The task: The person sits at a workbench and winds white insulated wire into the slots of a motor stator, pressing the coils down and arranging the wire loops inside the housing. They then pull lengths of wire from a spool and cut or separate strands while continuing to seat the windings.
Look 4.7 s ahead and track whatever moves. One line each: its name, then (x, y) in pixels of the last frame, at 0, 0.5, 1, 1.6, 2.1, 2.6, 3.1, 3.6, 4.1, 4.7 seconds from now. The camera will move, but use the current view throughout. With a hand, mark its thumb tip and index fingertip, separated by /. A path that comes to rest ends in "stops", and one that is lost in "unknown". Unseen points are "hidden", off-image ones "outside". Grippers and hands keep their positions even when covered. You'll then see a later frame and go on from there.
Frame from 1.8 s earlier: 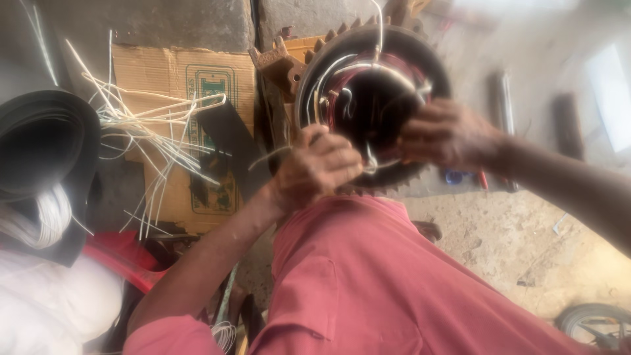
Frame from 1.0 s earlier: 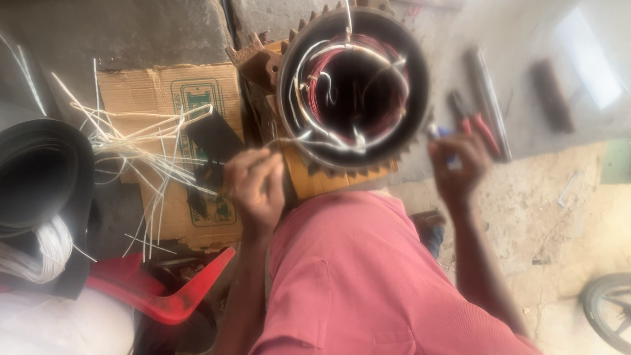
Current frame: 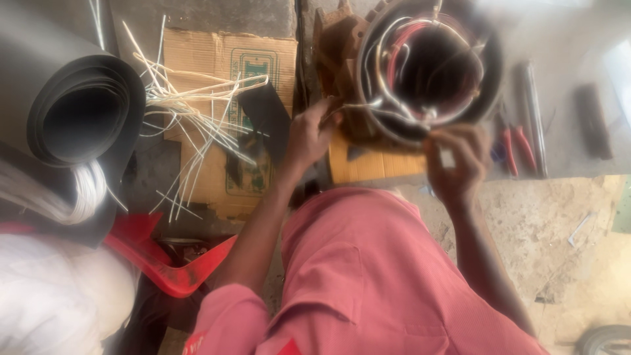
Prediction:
white sleeved lead wire: (359, 106) (367, 93) (356, 115) (361, 116) (266, 150) (335, 128) (343, 154) (355, 175) stops
thin white lead wire: hidden hidden (313, 125) (313, 125) (313, 125) (313, 125) (313, 125) (313, 125) (313, 125) (349, 113)
left hand: (337, 112)/(339, 100) (355, 83)/(342, 87) (319, 165)/(325, 167) (289, 204)/(287, 199) (245, 219)/(230, 208) (159, 228)/(166, 225) (182, 206)/(184, 202) (340, 204)/(331, 207) (315, 118)/(313, 101) (348, 121)/(349, 107)
right hand: (427, 135)/(430, 139) (371, 147)/(376, 148) (326, 162)/(318, 149) (302, 158)/(291, 157) (309, 122)/(298, 118) (266, 170)/(245, 156) (298, 238)/(277, 201) (397, 225)/(378, 211) (495, 123)/(480, 130) (458, 97)/(476, 109)

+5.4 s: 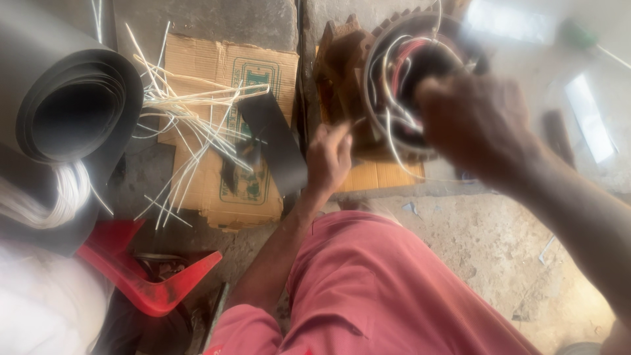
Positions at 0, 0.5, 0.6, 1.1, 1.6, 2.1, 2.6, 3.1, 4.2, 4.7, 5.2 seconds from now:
white sleeved lead wire: (394, 150) (394, 150) (394, 150) (386, 144) (408, 137) (386, 120) (382, 112) (377, 106) (390, 98) (392, 104) (383, 96)
thin white lead wire: (357, 121) (354, 122) (353, 122) (359, 122) (357, 123) (356, 122) (334, 136) (334, 136) (334, 136) hidden hidden
left hand: (347, 135)/(347, 124) (340, 121)/(340, 111) (336, 121)/(336, 113) (349, 121)/(353, 125) (353, 124)/(349, 125) (356, 127)/(353, 129) (281, 168)/(287, 163) (300, 188)/(306, 193) (277, 192)/(258, 161) (354, 122)/(349, 115) (351, 123)/(343, 126)
right hand: (420, 121)/(446, 123) (440, 87)/(444, 92) (440, 81)/(440, 87) (394, 105)/(388, 73) (466, 133)/(479, 98) (455, 90)/(433, 70) (399, 119)/(393, 127) (386, 149)/(401, 122) (411, 115)/(406, 113) (418, 76)/(401, 80) (398, 98)/(411, 110)

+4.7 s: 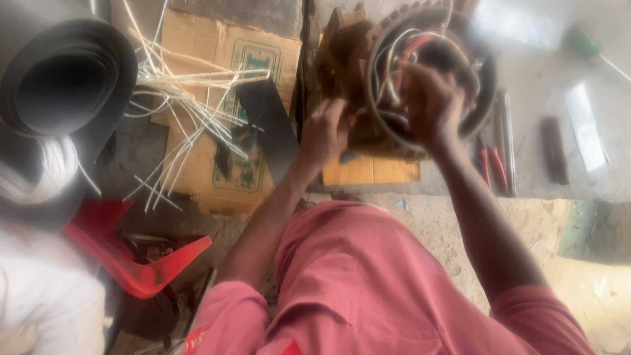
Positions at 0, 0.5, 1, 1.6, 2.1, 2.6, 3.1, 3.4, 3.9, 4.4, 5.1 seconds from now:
white sleeved lead wire: (393, 97) (393, 94) (390, 108) (383, 81) (389, 88) (380, 90) (358, 118) (357, 120) (360, 114) (354, 120) (346, 129)
left hand: (352, 113)/(348, 106) (349, 114)/(341, 116) (368, 110)/(371, 100) (367, 65)/(365, 80) (379, 61)/(374, 79) (373, 68)/(373, 74) (354, 123)/(350, 121) (348, 128)/(346, 132) (356, 119)/(352, 121) (345, 127)/(344, 127) (374, 78)/(380, 74)
right hand: (421, 71)/(403, 74) (398, 92)/(411, 105) (407, 110)/(406, 107) (383, 79)/(384, 80) (387, 90)/(390, 81) (389, 92)/(392, 89) (377, 85)/(384, 88) (377, 88)/(390, 95) (376, 90)/(393, 95) (384, 89)/(385, 77) (387, 90)/(406, 76)

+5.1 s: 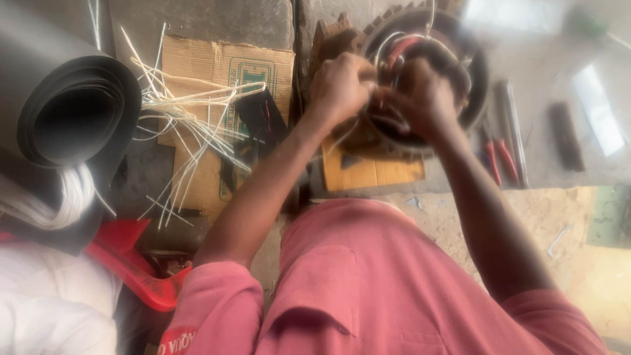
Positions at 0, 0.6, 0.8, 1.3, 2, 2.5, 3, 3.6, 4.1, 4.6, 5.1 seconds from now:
white sleeved lead wire: (343, 136) (340, 135) (339, 136) (339, 140) (336, 145) (353, 131) (360, 115) (328, 144) (350, 127) (352, 132) (310, 145)
thin white lead wire: (320, 155) (320, 155) (320, 155) (320, 155) (320, 155) (320, 155) (321, 149) (321, 144) (345, 123) (350, 129) (312, 145)
left hand: (366, 84)/(373, 79) (365, 71)/(372, 61) (361, 69)/(366, 67) (364, 80)/(366, 86) (349, 75)/(364, 63) (367, 143)/(350, 113) (349, 125)/(362, 116) (303, 171)/(318, 165) (352, 140)/(347, 123) (348, 141)/(352, 143) (281, 159)/(279, 160)
right hand: (380, 94)/(399, 78) (372, 84)/(390, 79) (375, 75)/(386, 75) (375, 103)/(391, 88) (369, 93)/(380, 99) (381, 79)/(398, 99) (374, 107)/(370, 100) (364, 126)/(372, 104) (368, 132)/(377, 105) (363, 141)/(357, 124) (349, 142)/(343, 136)

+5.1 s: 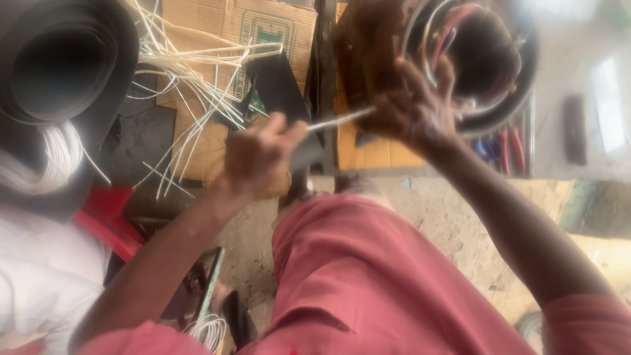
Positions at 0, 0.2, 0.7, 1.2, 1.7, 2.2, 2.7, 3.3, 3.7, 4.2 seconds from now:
left hand: (298, 133)/(295, 133) (233, 150)/(246, 145) (210, 176)/(186, 154) (333, 167)/(329, 153) outside outside outside outside (496, 75)/(466, 79) (398, 86)/(382, 103)
right hand: (369, 120)/(365, 112) (369, 117)/(367, 103) (468, 75)/(473, 63) outside outside outside outside outside (532, 59)/(548, 40) (456, 92)/(430, 85)

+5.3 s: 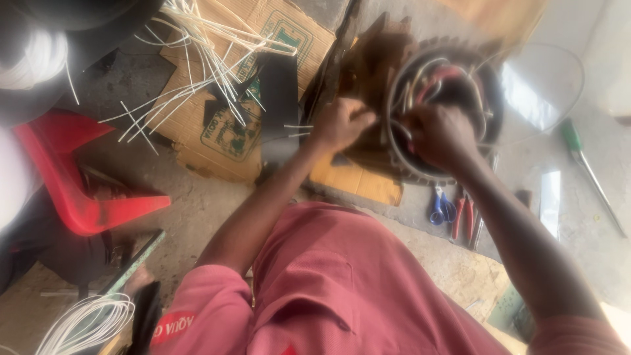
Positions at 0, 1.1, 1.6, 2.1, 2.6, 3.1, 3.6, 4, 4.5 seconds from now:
white sleeved lead wire: (299, 134) (299, 134) (299, 134) (299, 134) (348, 129) (310, 130) stops
thin white lead wire: (299, 126) (299, 126) (299, 126) (299, 126) (361, 121) (315, 125) stops
white sleeved lead wire: (537, 45) (431, 122) (405, 94) (406, 91) (430, 64) (411, 64) (410, 59) (407, 64) (420, 71)
left hand: (372, 117)/(366, 118) (284, 105)/(281, 110) (252, 171)/(248, 172) (235, 175)/(230, 174) (315, 138)/(315, 134) (382, 79)/(380, 74) (371, 106)/(367, 84) (376, 128)/(336, 89) (383, 134)/(347, 91)
right hand: (405, 123)/(403, 132) (452, 122)/(447, 117) (441, 55)/(449, 48) (454, 63)/(443, 59) (480, 62)/(484, 59) (454, 59)/(452, 63) (471, 74)/(467, 75) (488, 140)/(484, 133) (503, 139)/(490, 139)

